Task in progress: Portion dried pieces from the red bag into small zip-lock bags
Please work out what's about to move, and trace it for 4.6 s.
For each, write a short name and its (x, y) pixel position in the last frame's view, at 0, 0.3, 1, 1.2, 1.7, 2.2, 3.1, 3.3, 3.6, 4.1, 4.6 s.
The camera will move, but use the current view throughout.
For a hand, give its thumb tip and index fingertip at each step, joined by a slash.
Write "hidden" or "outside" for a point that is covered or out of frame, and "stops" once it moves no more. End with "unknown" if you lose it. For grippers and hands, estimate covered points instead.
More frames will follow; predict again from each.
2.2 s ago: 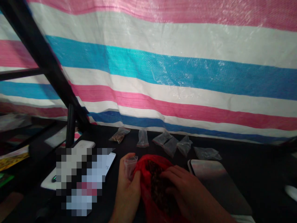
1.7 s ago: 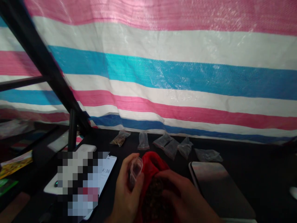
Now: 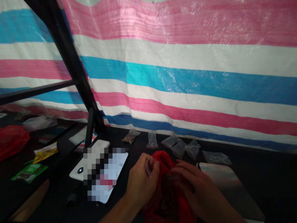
small clear zip-lock bag: (149, 167) (136, 165) (148, 179) (152, 184) (155, 168) (160, 175) (156, 173) (154, 169) (150, 162) (150, 163) (160, 176)
red plastic bag of dried pieces: (166, 189) (166, 193) (179, 198) (182, 197) (175, 187) (176, 185) (176, 185) (176, 185) (176, 184) stops
small clear plastic cup: hidden hidden hidden hidden hidden (174, 170) (177, 178) (179, 182) (175, 181) (169, 179) (170, 173)
left hand: (156, 159)/(154, 166) (144, 163)/(140, 171) unknown
right hand: (176, 178)/(167, 174) (181, 178)/(169, 177) (207, 203)/(190, 195) (206, 195)/(182, 183) (181, 181)/(170, 170) (178, 177)/(170, 166) (182, 181)/(172, 175) (185, 183)/(173, 181) (186, 174)/(174, 164) (179, 181)/(168, 173) (176, 179)/(168, 171)

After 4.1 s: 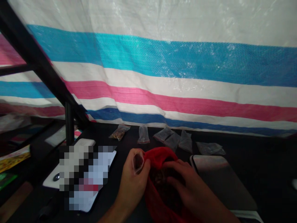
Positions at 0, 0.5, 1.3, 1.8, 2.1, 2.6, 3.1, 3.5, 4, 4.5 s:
small clear zip-lock bag: (138, 163) (150, 176) (145, 166) (140, 164) (146, 170) (152, 177) (142, 166) (139, 164) (141, 166) (150, 175)
small clear plastic cup: (160, 177) (160, 174) hidden hidden (162, 164) (166, 170) (163, 171) (162, 171) (160, 171) (158, 174)
left hand: (149, 157)/(146, 162) (155, 171)/(157, 173) (146, 166)/(147, 167) (150, 159)/(148, 163) (154, 166)/(153, 170) (157, 171)/(158, 175) (148, 159)/(148, 165) (151, 157)/(148, 165) (151, 158)/(149, 163) (156, 175)/(158, 171)
right hand: (171, 178)/(160, 170) (167, 180)/(157, 172) (175, 177)/(159, 173) (169, 177)/(157, 168) (167, 171)/(161, 161) (172, 175)/(164, 163) (174, 177)/(161, 173) (172, 174)/(159, 169) (170, 172)/(162, 166) (170, 183)/(160, 176)

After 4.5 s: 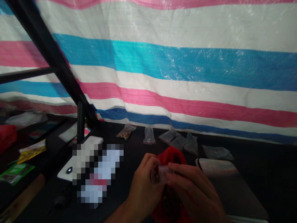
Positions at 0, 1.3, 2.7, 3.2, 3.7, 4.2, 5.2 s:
small clear zip-lock bag: (155, 175) (156, 177) (245, 182) (230, 182) (230, 182) (230, 182) (224, 176)
small clear plastic cup: (165, 173) (165, 172) (168, 182) stops
left hand: (162, 175)/(164, 171) (161, 175)/(164, 174) (167, 180)/(169, 160) (153, 161)/(159, 162) (175, 171)/(184, 172) (209, 167)/(206, 167) (207, 167)/(213, 171)
right hand: (176, 183)/(167, 175) (174, 182)/(163, 171) (234, 160)/(225, 159) (293, 159)/(272, 153) (245, 169)/(237, 160) (256, 164)/(244, 162) (223, 182)/(214, 169)

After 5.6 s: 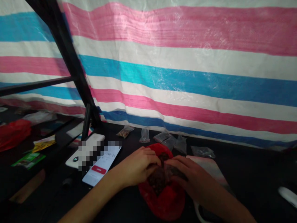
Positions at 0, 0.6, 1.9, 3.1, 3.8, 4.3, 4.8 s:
small clear zip-lock bag: (173, 173) (169, 166) (175, 169) (197, 173) (202, 171) (207, 169) (207, 169)
red plastic bag of dried pieces: (161, 183) (165, 175) (159, 171) (161, 182) (162, 178) (158, 175) (160, 178)
left hand: (159, 166)/(163, 169) (161, 177)/(166, 162) (149, 155)/(153, 145) (178, 170)/(177, 169) (159, 153)/(162, 153) (142, 148)/(146, 152) (135, 163)/(136, 163)
right hand: (175, 175)/(163, 165) (173, 164)/(162, 151) (174, 167)/(165, 151) (181, 154)/(179, 158) (175, 162)/(168, 159) unknown

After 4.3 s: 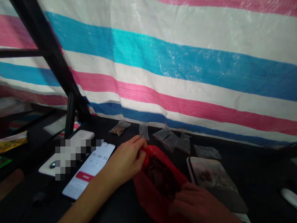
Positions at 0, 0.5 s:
red plastic bag of dried pieces: (160, 183) (164, 191)
left hand: (140, 150)/(145, 156) (132, 172)/(134, 169)

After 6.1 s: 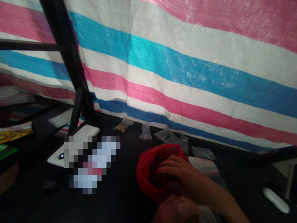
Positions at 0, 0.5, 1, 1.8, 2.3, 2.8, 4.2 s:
small clear zip-lock bag: (204, 214) (186, 193) (172, 176) (175, 178) (177, 180) (228, 178) (213, 177)
red plastic bag of dried pieces: (160, 173) (162, 171) (167, 169) stops
small clear plastic cup: (158, 178) (158, 176) (185, 161) hidden hidden (166, 173) (166, 173)
left hand: outside/(199, 221) (188, 206)/(193, 213) (174, 178)/(169, 161) unknown
right hand: (168, 181)/(153, 177) (163, 188)/(154, 175) (187, 164)/(181, 153) (181, 170)/(177, 156) (190, 169)/(195, 154) (219, 180)/(218, 163) (231, 165)/(227, 161)

